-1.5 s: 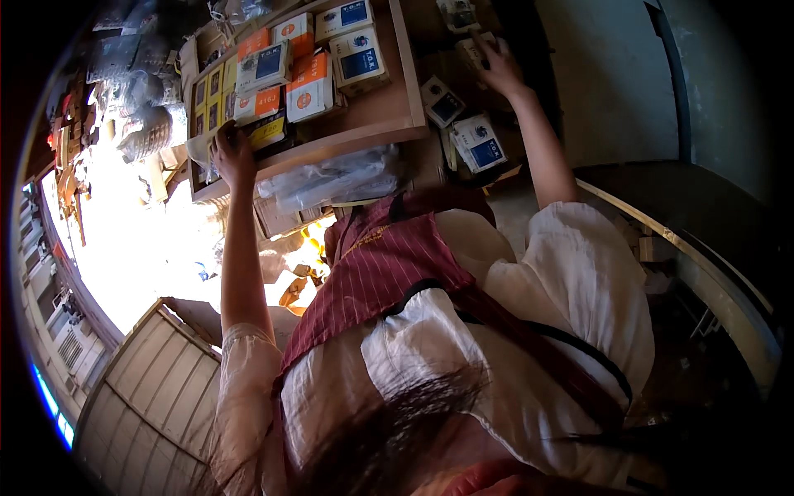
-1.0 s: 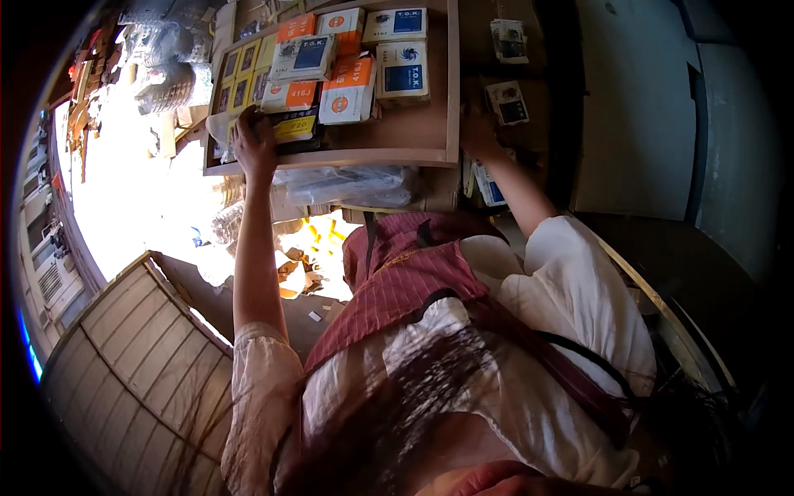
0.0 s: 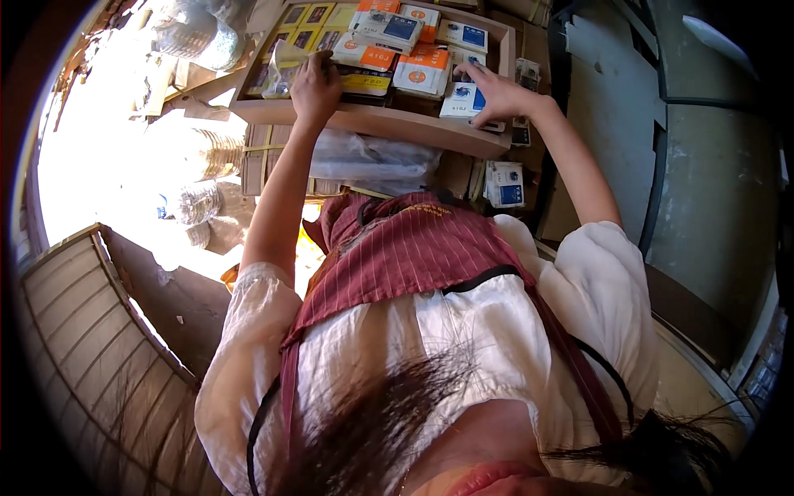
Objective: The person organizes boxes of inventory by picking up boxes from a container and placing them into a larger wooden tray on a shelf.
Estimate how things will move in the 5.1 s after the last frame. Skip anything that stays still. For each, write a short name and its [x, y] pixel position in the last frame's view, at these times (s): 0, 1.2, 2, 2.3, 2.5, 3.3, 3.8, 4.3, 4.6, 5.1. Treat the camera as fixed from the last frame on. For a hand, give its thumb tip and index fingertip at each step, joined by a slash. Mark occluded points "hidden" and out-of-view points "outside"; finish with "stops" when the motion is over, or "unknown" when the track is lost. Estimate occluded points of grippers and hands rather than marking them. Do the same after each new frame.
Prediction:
white and blue T.O.K. box: [469, 104] [456, 119] [456, 119] [456, 119] [456, 119] hidden hidden hidden hidden hidden
white and blue T.O.K. box: [521, 131] [521, 131] [521, 131] [505, 125] [514, 126] [473, 110] [466, 114] stops
left hand: [333, 66]/[330, 55] [337, 64]/[330, 50] [313, 67]/[303, 54] [310, 69]/[297, 58] [315, 68]/[305, 57] [326, 69]/[324, 60] [319, 73]/[317, 63] [319, 74]/[320, 63] [322, 73]/[313, 57] [324, 67]/[316, 55]
right hand: [477, 122]/[458, 74] [519, 124]/[534, 125] [493, 132]/[492, 110] [494, 138]/[501, 110] [509, 137]/[511, 111] [494, 108]/[480, 82] [486, 96]/[491, 74] [496, 95]/[494, 95] [483, 105]/[481, 106] [349, 61]/[350, 19]

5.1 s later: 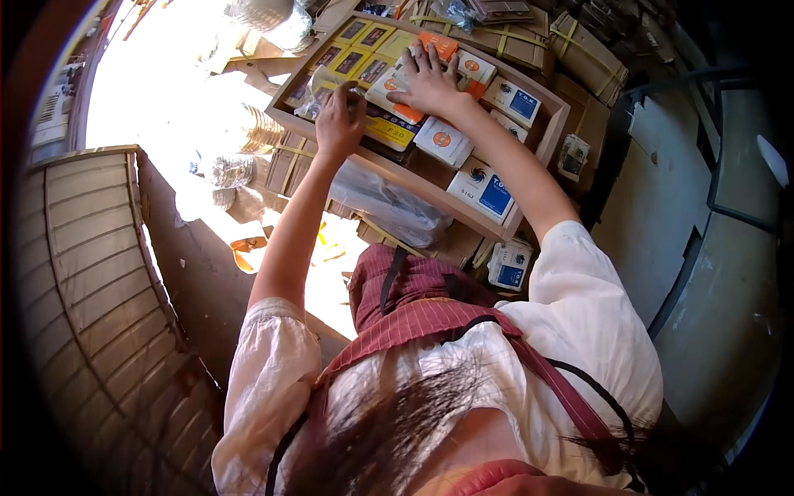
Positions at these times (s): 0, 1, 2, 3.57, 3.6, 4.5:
white and blue T.O.K. box: [418, 77] [418, 77] [546, 101] [542, 113] [543, 114] [539, 124]
white and blue T.O.K. box: [573, 157] [573, 157] [573, 157] [573, 157] [573, 157] [559, 142]
right hand: [387, 99]/[399, 54] [426, 36]/[445, 5] [544, 97]/[536, 80] [521, 138]/[520, 113] [521, 137]/[520, 112] [545, 147]/[560, 131]

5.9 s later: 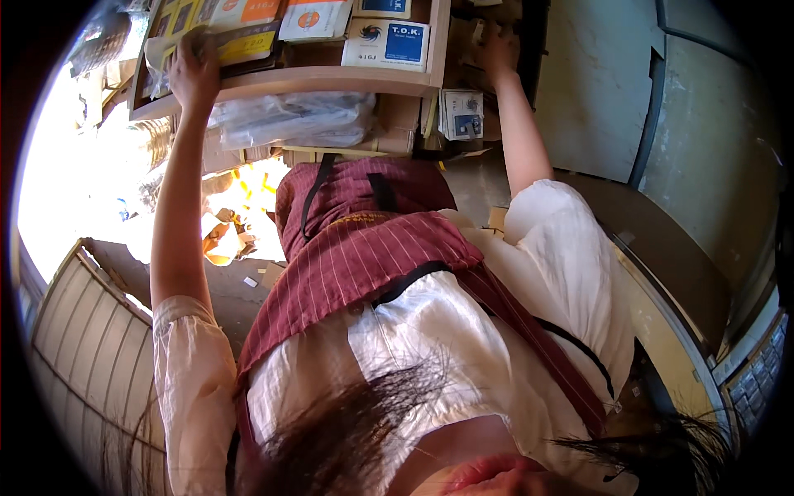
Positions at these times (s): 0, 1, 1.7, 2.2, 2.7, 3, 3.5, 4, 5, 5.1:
left hand: [212, 39]/[201, 34] [211, 38]/[205, 29] [203, 45]/[196, 38] [203, 46]/[200, 36] [198, 63]/[195, 52] [199, 61]/[196, 52] [201, 53]/[193, 40] stops
right hand: [465, 46]/[489, 20] [472, 103]/[477, 105] [484, 150]/[479, 145] [477, 77]/[475, 67] [474, 34]/[469, 24] [421, 31]/[423, 32] [417, 34]/[414, 37] [415, 33]/[415, 35] [408, 25]/[407, 26] [408, 26]/[407, 26]

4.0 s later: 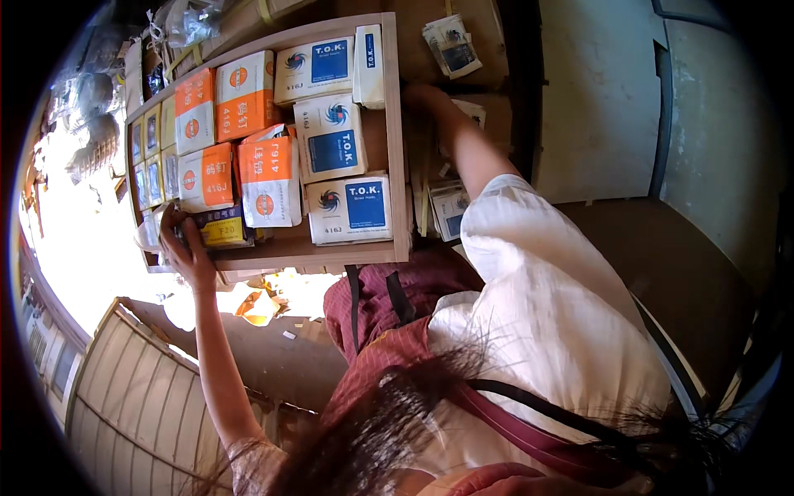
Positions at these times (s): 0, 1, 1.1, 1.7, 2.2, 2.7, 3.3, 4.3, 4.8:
white and blue T.O.K. box: [450, 212] [450, 212] [450, 212] [450, 212] [450, 212] [450, 212] [452, 205] [444, 180] [305, 46]
left hand: [185, 221]/[174, 205] [188, 220]/[177, 206] [188, 220]/[177, 206] [186, 220]/[176, 206] [186, 221]/[177, 206] [186, 219]/[176, 205] [187, 207]/[176, 196] [194, 196]/[185, 189] [194, 203]/[184, 195]
right hand: [402, 103]/[403, 102] [393, 95]/[393, 94] [393, 96]/[393, 94] [394, 102]/[392, 99] [397, 101]/[393, 98] [434, 88]/[427, 79] [436, 236]/[436, 203] [432, 215]/[463, 128] [332, 60]/[282, 26]

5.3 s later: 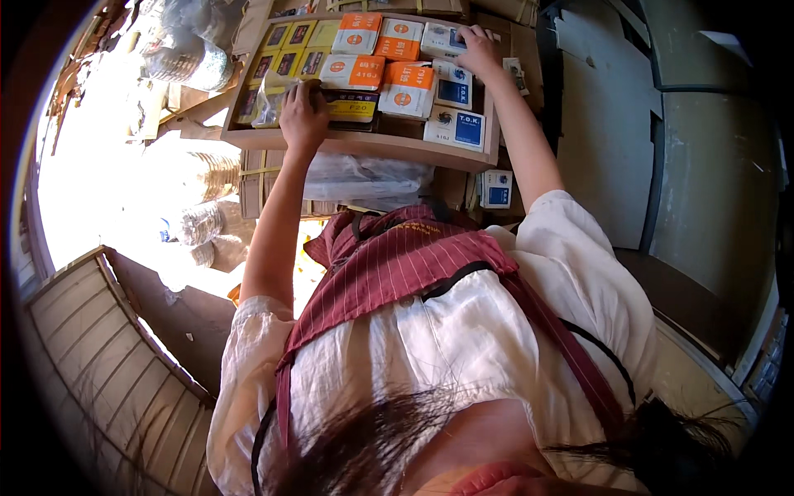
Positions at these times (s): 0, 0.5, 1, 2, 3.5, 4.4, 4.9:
white and blue T.O.K. box: [496, 188] [496, 188] [496, 188] [489, 180] [453, 86] [453, 86] [447, 80]
right hand: [456, 54]/[458, 37] [408, 34]/[446, 21] [504, 30]/[538, 28] [477, 200]/[491, 166] [391, 117]/[382, 87] [454, 116]/[466, 96] [460, 88]/[471, 85]

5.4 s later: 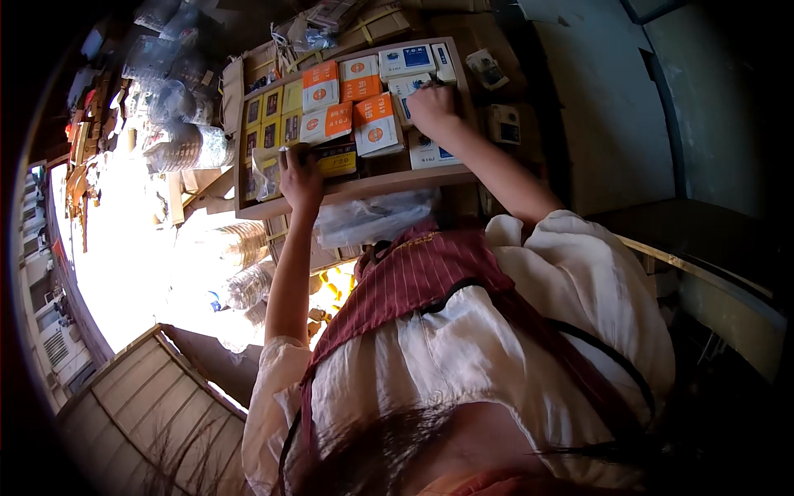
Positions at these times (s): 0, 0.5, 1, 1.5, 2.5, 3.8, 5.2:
worn white and blue box: [486, 69] [486, 69] [486, 69] [486, 69] [486, 69] [486, 69] [484, 49]
left hand: [311, 155]/[304, 149] [308, 152]/[298, 144] [385, 139]/[382, 109] [457, 128]/[454, 112] [389, 139]/[398, 99] [384, 150]/[399, 92] [381, 148]/[394, 94]
right hand: [415, 112]/[419, 111] [412, 122]/[388, 90] [497, 86]/[499, 70] [466, 142]/[468, 121] [423, 139]/[451, 138] [501, 127]/[509, 102] [471, 49]/[478, 28]

